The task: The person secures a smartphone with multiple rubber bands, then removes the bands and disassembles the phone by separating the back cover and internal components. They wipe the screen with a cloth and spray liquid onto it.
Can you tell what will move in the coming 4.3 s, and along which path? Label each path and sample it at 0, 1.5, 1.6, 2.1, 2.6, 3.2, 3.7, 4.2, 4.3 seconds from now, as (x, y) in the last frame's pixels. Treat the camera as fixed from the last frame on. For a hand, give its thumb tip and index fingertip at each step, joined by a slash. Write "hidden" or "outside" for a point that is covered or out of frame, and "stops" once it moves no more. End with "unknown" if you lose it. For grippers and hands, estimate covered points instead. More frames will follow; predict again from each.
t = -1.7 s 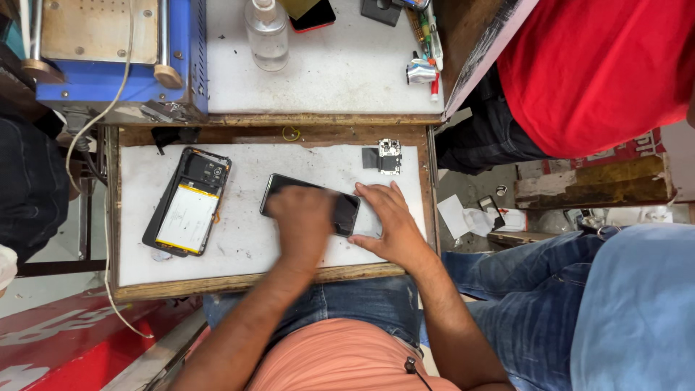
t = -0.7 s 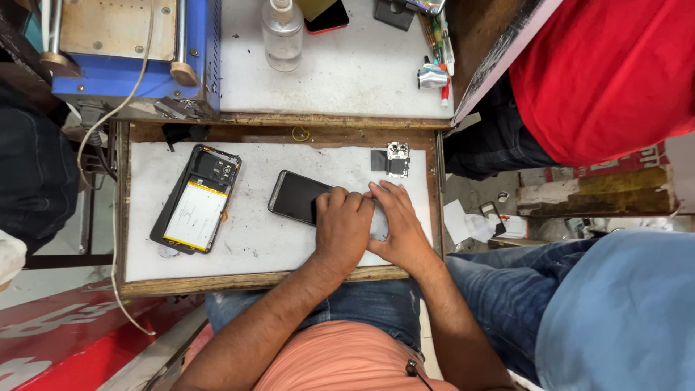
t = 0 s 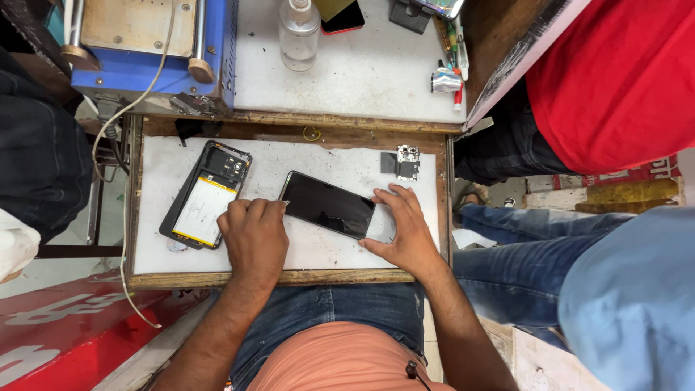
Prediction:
small wad of wiping cloth: (285, 204) hidden hidden hidden hidden hidden hidden hidden (291, 174)
left hand: (282, 209)/(283, 204) (353, 241)/(358, 233) (350, 235)/(353, 229) (349, 231)/(355, 219) (354, 216)/(359, 209) (329, 201)/(334, 192) (374, 219)/(376, 210) (290, 177)/(298, 171) (284, 189)/(291, 183)
right hand: (363, 245)/(376, 192) (372, 240)/(373, 191) (379, 235)/(375, 190) (369, 239)/(372, 192) (366, 243)/(371, 191) (358, 248)/(373, 193) (366, 241)/(377, 189) (357, 246)/(376, 189) (358, 246)/(376, 190)

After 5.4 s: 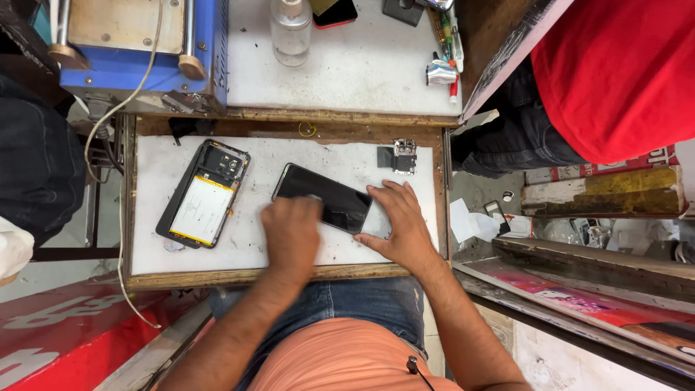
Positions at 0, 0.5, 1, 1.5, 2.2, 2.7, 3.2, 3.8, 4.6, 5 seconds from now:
small wad of wiping cloth: (313, 198) (307, 191) (301, 183) (295, 176) (327, 217) (324, 210) (292, 148) outside (255, 1) (233, 189)
left hand: (310, 215)/(316, 201) (310, 201)/(314, 195) (323, 194)/(322, 186) (288, 178)/(289, 168) (324, 224)/(323, 213) (321, 209)/(323, 203) (286, 140)/(289, 142) outside (246, 2)/outside (259, 177)/(250, 180)
right hand: (358, 240)/(370, 189) (358, 242)/(370, 189) (358, 240)/(371, 187) (360, 237)/(372, 186) (330, 222)/(333, 213) (325, 213)/(322, 184) (324, 156)/(323, 148) (281, 38)/outside (278, 35)/outside (371, 132)/(378, 94)

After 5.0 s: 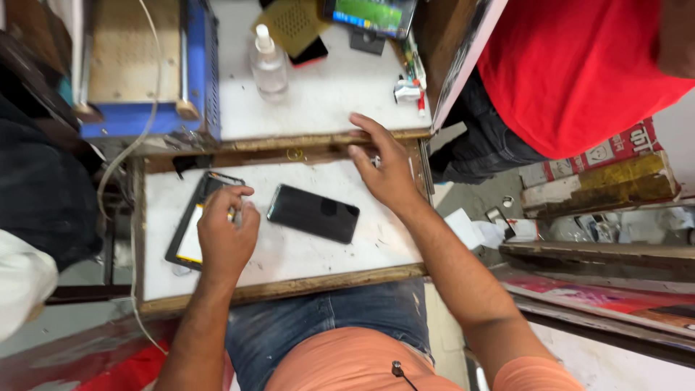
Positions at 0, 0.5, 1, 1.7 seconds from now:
left hand: (255, 201)/(247, 205) (329, 231)/(336, 217) (332, 217)/(338, 210) (352, 221)/(353, 214)
right hand: (351, 150)/(353, 116) (370, 179)/(369, 162) (375, 180)/(371, 168) (359, 252)/(365, 200)

